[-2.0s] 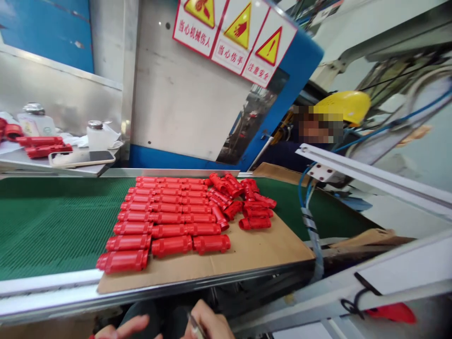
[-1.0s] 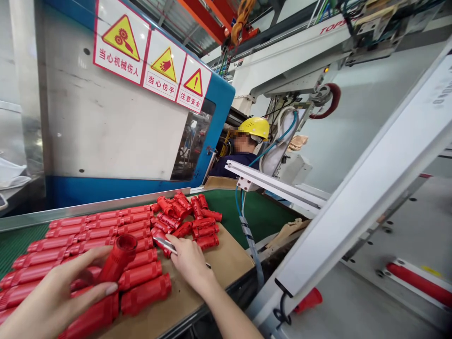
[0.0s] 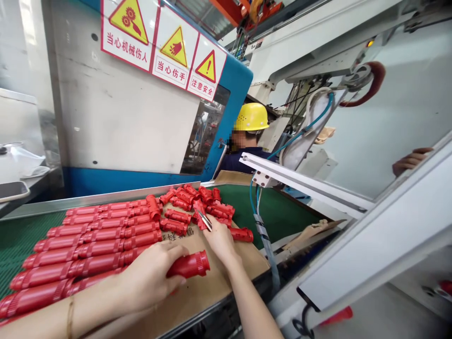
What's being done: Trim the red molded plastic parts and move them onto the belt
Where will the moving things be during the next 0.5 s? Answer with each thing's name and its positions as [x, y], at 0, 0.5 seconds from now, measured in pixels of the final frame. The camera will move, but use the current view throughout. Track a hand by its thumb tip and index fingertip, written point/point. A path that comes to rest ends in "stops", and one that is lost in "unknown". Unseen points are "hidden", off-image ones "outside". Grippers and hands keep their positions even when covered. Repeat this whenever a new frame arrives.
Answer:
metal trimming knife: [206, 222] [230, 229]
red molded plastic part: [188, 266] [195, 247]
left hand: [184, 272]/[190, 257] [196, 254]/[193, 240]
right hand: [202, 224]/[205, 217] [230, 234]/[226, 224]

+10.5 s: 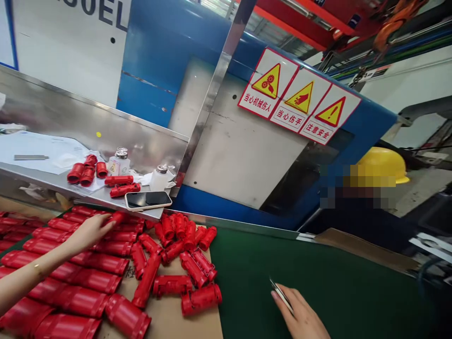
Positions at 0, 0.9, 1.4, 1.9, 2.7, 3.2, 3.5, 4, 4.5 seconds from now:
metal trimming knife: [282, 297] [199, 288] [262, 288] [324, 304] [275, 263] [195, 229] [209, 247] [299, 255] [298, 263]
red molded plastic part: [201, 299] [202, 304] [267, 290] [329, 303] outside stops
red molded plastic part: hidden hidden hidden [282, 333] [273, 328] stops
red molded plastic part: [172, 285] [172, 285] [245, 324] [277, 338] stops
red molded plastic part: [193, 269] [193, 269] [240, 275] [297, 311] [288, 304] stops
red molded plastic part: [147, 280] [157, 276] [224, 273] [279, 282] [273, 286] stops
red molded plastic part: hidden hidden hidden hidden [193, 235] [185, 231] [196, 237] [276, 248] [262, 262]
red molded plastic part: hidden hidden hidden hidden hidden [194, 227] [195, 222] [280, 244] [277, 254]
left hand: [117, 223]/[116, 222] [161, 292]/[155, 266] [226, 284]/[224, 265] [285, 281]/[277, 271] [183, 247]/[186, 228] [183, 243]/[188, 226] [200, 242]/[201, 227] [282, 271]/[286, 254] [241, 246]/[236, 233]
right hand: [274, 287]/[266, 286] [200, 319]/[191, 278] [261, 291]/[258, 285] [317, 301]/[317, 290] [266, 261]/[263, 262] [193, 230]/[193, 227] [196, 231]/[195, 229] [284, 252]/[281, 247] [301, 267]/[287, 253]

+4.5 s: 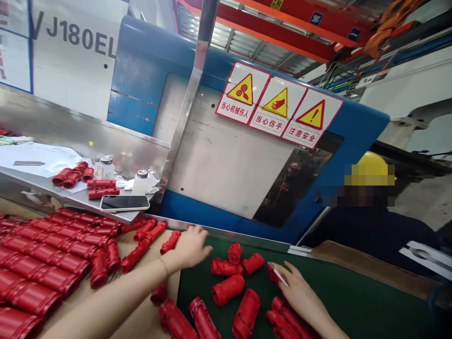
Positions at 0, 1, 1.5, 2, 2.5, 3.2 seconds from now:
metal trimming knife: [279, 275] [285, 275] [296, 278] [313, 307] [282, 301] outside
red molded plastic part: [157, 231] [159, 229] [198, 230] [244, 248] [237, 251] [237, 251]
red molded plastic part: hidden hidden hidden [158, 241] [158, 240] [188, 237]
left hand: [209, 250]/[208, 237] [160, 232]/[158, 224] [208, 250]/[207, 236] [277, 313]/[278, 275] [164, 262]/[160, 250] [190, 250]/[192, 239]
right hand: [281, 279]/[269, 264] [282, 275]/[271, 265] [288, 276]/[280, 263] [307, 305]/[291, 287] [279, 302]/[263, 282] [304, 335]/[284, 316]

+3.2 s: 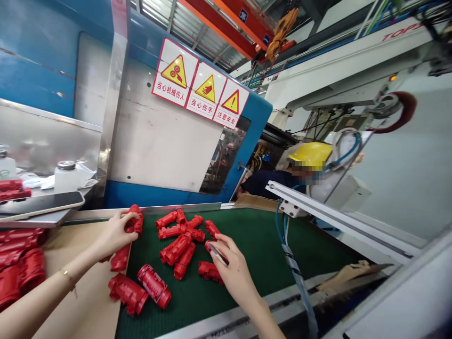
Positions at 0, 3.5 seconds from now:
metal trimming knife: [219, 254] [213, 291]
left hand: [138, 230]/[139, 219] [83, 250]/[81, 245]
right hand: [217, 252]/[207, 246] [200, 289]/[202, 272]

